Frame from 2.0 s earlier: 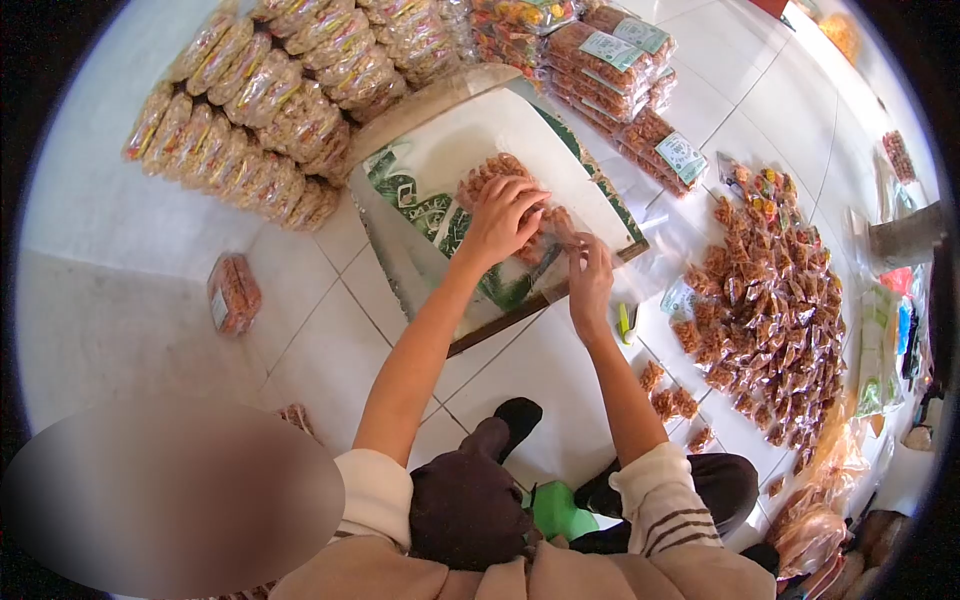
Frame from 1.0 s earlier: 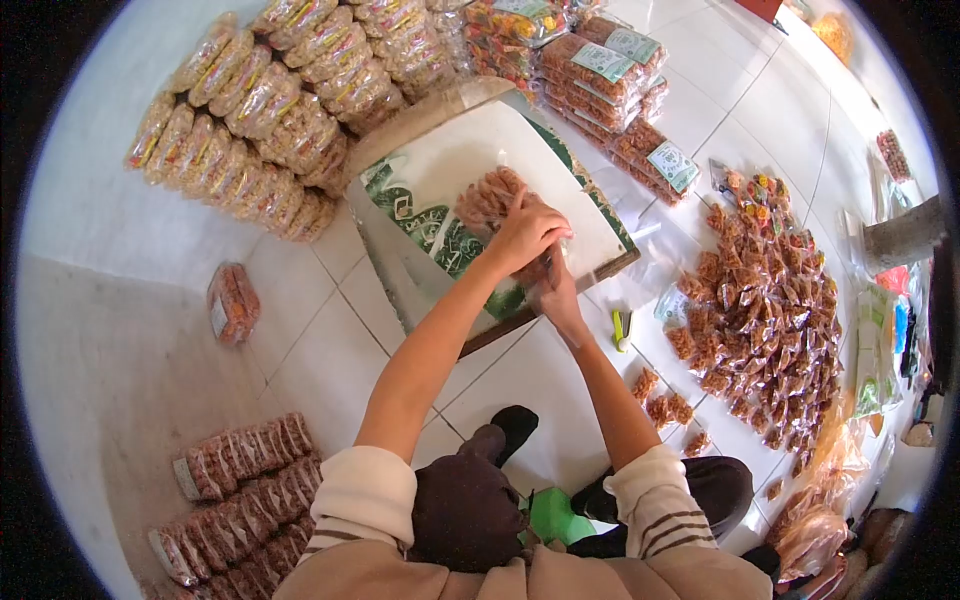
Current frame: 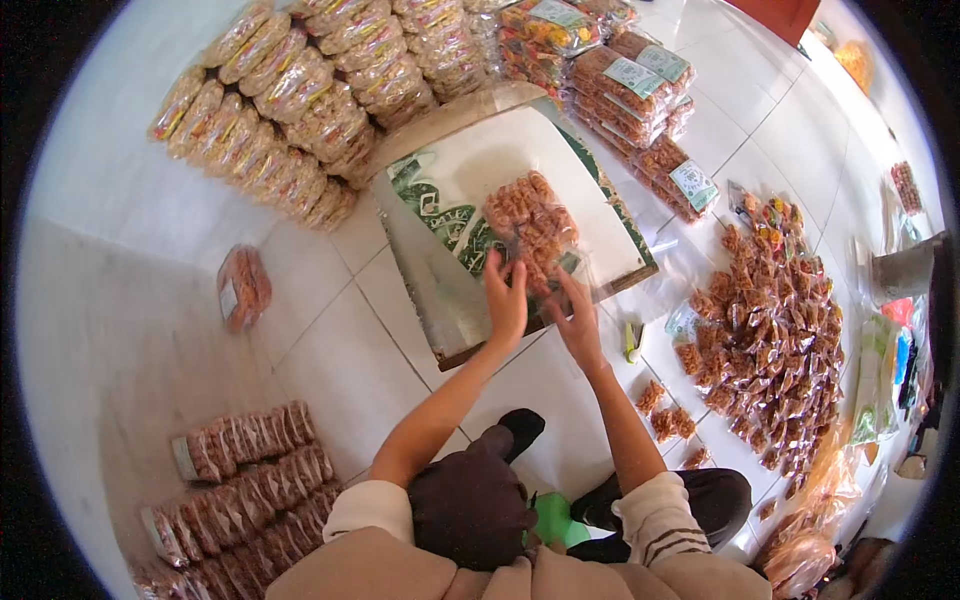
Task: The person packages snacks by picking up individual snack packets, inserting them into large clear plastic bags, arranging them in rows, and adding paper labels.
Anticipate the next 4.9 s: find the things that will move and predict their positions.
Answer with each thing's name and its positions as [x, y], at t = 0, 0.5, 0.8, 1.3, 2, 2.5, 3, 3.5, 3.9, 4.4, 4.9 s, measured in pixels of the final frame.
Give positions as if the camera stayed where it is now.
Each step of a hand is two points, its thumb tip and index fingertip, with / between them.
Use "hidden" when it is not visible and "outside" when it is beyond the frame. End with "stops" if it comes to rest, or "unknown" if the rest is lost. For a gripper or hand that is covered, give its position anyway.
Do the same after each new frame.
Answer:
large clear plastic bag of snack packets: [534, 228] [529, 223] [523, 224] [520, 222] [521, 217] [521, 219] [519, 220] [509, 222] stops
left hand: [518, 260]/[494, 246] [523, 276]/[523, 278] [507, 271]/[503, 272] [503, 275]/[500, 279] [499, 227]/[487, 230] [494, 254]/[492, 265] [493, 260]/[493, 266] [487, 259]/[486, 252] [535, 243]/[539, 214] [533, 243]/[549, 215] [746, 418]/[758, 398]
right hand: [558, 298]/[564, 267] [533, 271]/[539, 256] [519, 277]/[517, 260] [524, 265]/[532, 256] [523, 256]/[527, 247] [509, 270]/[513, 262] [526, 279]/[535, 265] [527, 273]/[530, 270] [526, 279]/[529, 247] [597, 390]/[590, 371] [764, 439]/[763, 429]

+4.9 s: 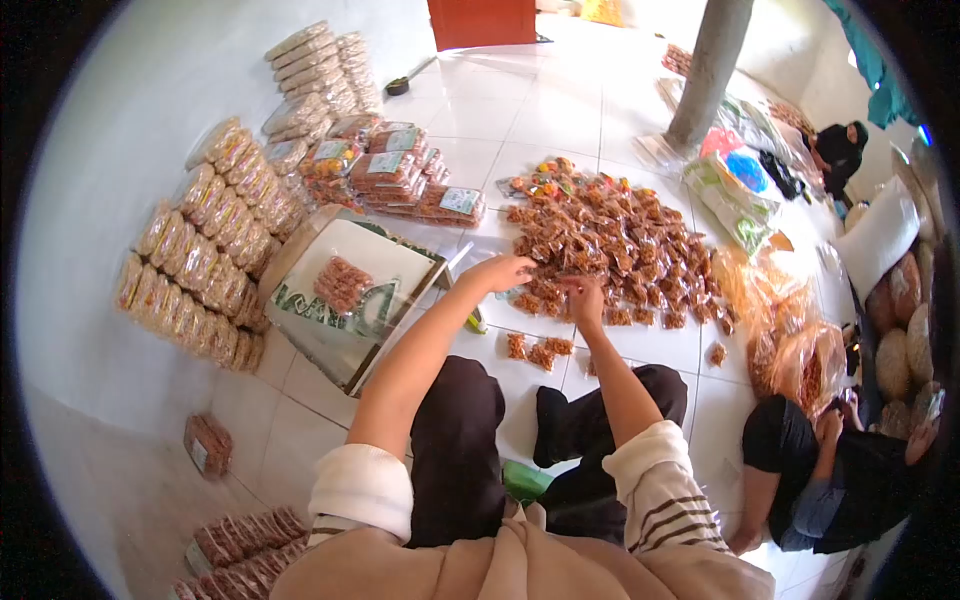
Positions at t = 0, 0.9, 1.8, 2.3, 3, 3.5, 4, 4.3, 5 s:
small brown snack packets (first bunch): hidden [541, 295] [435, 233] [377, 296] [446, 286] [448, 329] [409, 332] [401, 323] [351, 302]
left hand: [529, 278]/[534, 264] [533, 308]/[515, 298] [422, 240]/[427, 238] [354, 289]/[367, 282] [392, 323]/[363, 317] [402, 348]/[390, 331] [390, 324]/[383, 327] [389, 327]/[383, 330] [346, 311]/[334, 310]
right hand: [574, 284]/[568, 280] [552, 296]/[554, 279] [447, 226]/[438, 230] [374, 297]/[380, 280] [436, 296]/[449, 277] [443, 333]/[457, 319] [410, 342]/[414, 319] [399, 332]/[403, 311] [357, 325]/[350, 298]

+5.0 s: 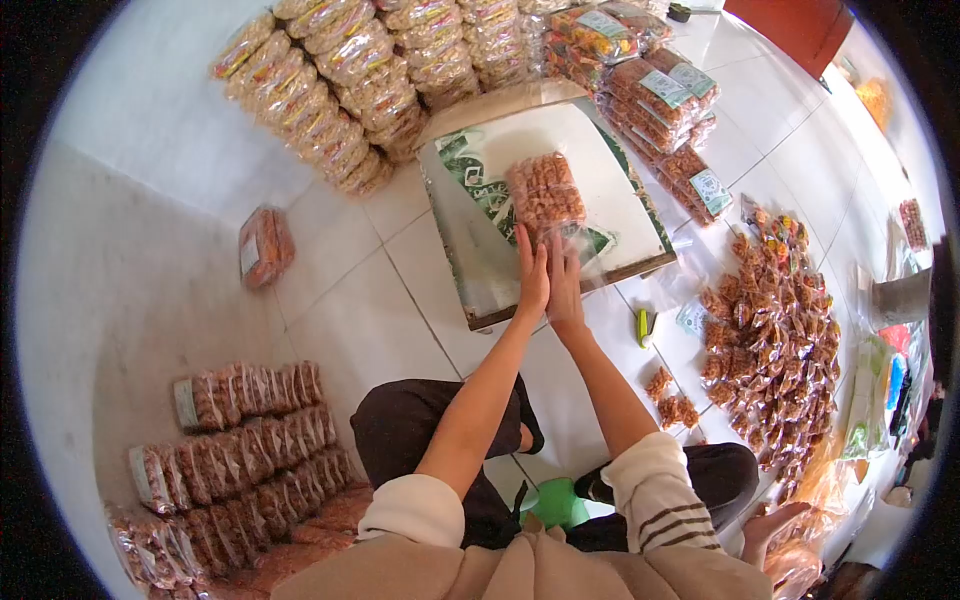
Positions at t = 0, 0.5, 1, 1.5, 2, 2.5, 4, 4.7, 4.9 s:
small brown snack packets (second bunch): hidden hidden hidden hidden [715, 391] [738, 388] [655, 363] [599, 317] [607, 288]
left hand: [542, 242]/[520, 222] [543, 246]/[543, 232] [551, 246]/[542, 235] [785, 371]/[788, 352] [712, 369]/[704, 350] [736, 384]/[734, 375] [581, 351]/[595, 288] [607, 306]/[623, 286] [608, 300]/[624, 275]
right hand: [543, 267]/[559, 233] [539, 266]/[544, 235] [589, 341]/[582, 315] [812, 429]/[813, 418] [721, 401]/[725, 405] [746, 400]/[747, 401] [644, 362]/[666, 365] [589, 312]/[610, 296] [596, 291]/[616, 272]

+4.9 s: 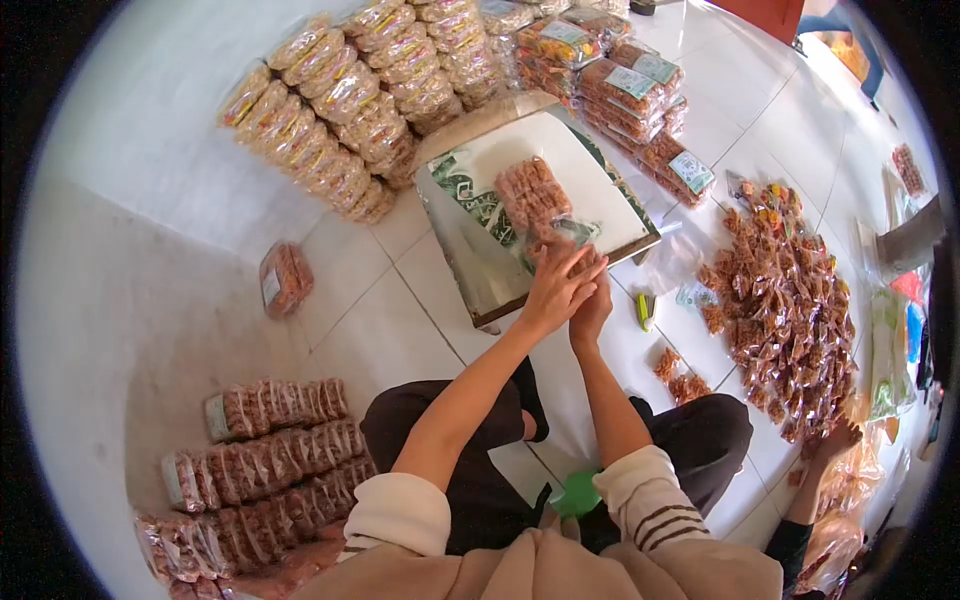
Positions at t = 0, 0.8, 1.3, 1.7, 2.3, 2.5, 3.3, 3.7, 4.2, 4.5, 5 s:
small brown snack packets (second bunch): [590, 270] [587, 254] [588, 242] [595, 247] [570, 237] [570, 231] hidden hidden hidden hidden hidden
small brown snack packets (third bunch): [667, 364] [667, 364] [667, 364] [667, 364] [667, 364] [667, 364] [667, 364] [670, 355] [714, 269] [749, 264] [636, 309]
left hand: [589, 279]/[600, 254] [595, 236]/[594, 222] [607, 243]/[604, 241] [607, 243]/[605, 239] [553, 252]/[541, 249] [555, 252]/[542, 248] [682, 364]/[690, 344] [680, 340]/[669, 337] [724, 272]/[721, 266] [602, 263]/[579, 239] [601, 301]/[569, 261]
right hand: [580, 274]/[596, 254] [580, 261]/[598, 235] [576, 247]/[580, 235] [584, 241]/[597, 229] [572, 260]/[577, 246] [564, 253]/[566, 248] [713, 382]/[714, 374] [680, 362]/[693, 341] [731, 298]/[735, 275] [756, 299]/[753, 264] [637, 321]/[644, 313]

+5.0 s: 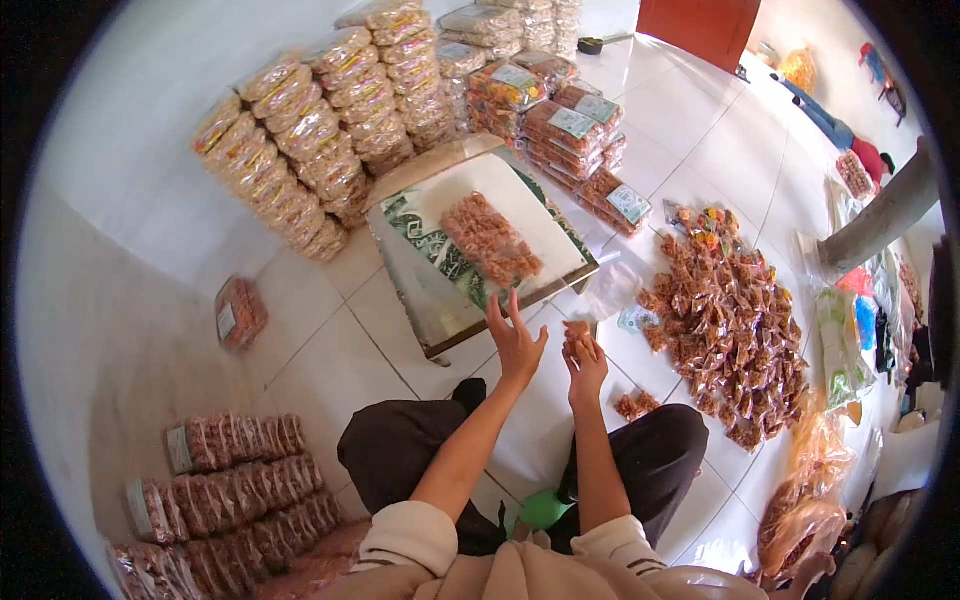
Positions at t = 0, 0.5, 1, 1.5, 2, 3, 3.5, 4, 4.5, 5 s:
large clear plastic bag of snack packets: [492, 244] [490, 253] [493, 249] [493, 245] [493, 248] [480, 256] [472, 251] [469, 249] [470, 252] [463, 245]
small brown snack packets (third bunch): [579, 333] [527, 312] [507, 283] [505, 279] [501, 283] [504, 293] [510, 293] hidden hidden hidden
left hand: [544, 326]/[513, 291] [526, 320]/[511, 290] [489, 277]/[473, 270] [487, 280]/[468, 267] [477, 278]/[473, 276] [482, 311]/[478, 314] [503, 258]/[487, 230] [503, 263]/[500, 238] [474, 286]/[449, 279] [473, 301]/[462, 293]
right hand: [579, 343]/[586, 335] [519, 314]/[524, 297] [504, 302]/[501, 287] [506, 273]/[509, 258] [497, 304]/[497, 276] [496, 305]/[501, 292] [510, 304]/[516, 284] [498, 298]/[498, 277] [494, 287]/[497, 281] [480, 303]/[472, 292]

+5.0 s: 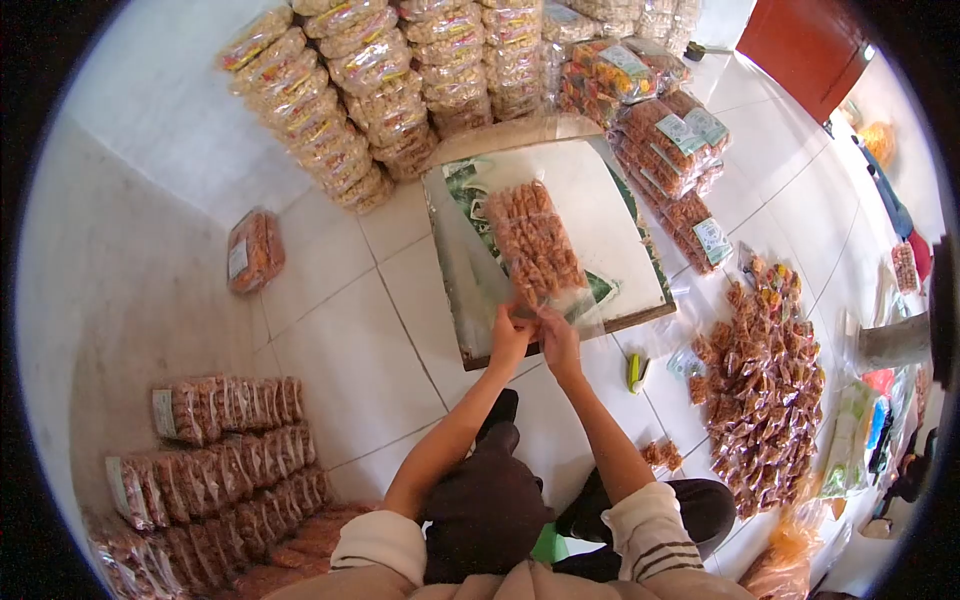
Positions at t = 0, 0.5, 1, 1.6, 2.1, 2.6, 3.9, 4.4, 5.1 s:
pale green paper label: hidden hidden [695, 368] [695, 368] [695, 378] [701, 393] [745, 377] [652, 372] [570, 398]
left hand: [534, 317]/[523, 302] [525, 328]/[510, 306] [666, 409]/[672, 393] [653, 407]/[673, 384] [667, 381]/[674, 355] [674, 391]/[673, 361] [723, 372]/[720, 368] [612, 376]/[600, 355] [555, 370]/[549, 370]
right hand: [543, 322]/[536, 308] [595, 388]/[581, 381] [696, 425]/[698, 414] [667, 402]/[685, 387] [681, 386]/[701, 394] [696, 401]/[700, 402] [737, 386]/[736, 376] [649, 375]/[650, 359] [580, 402]/[578, 390]

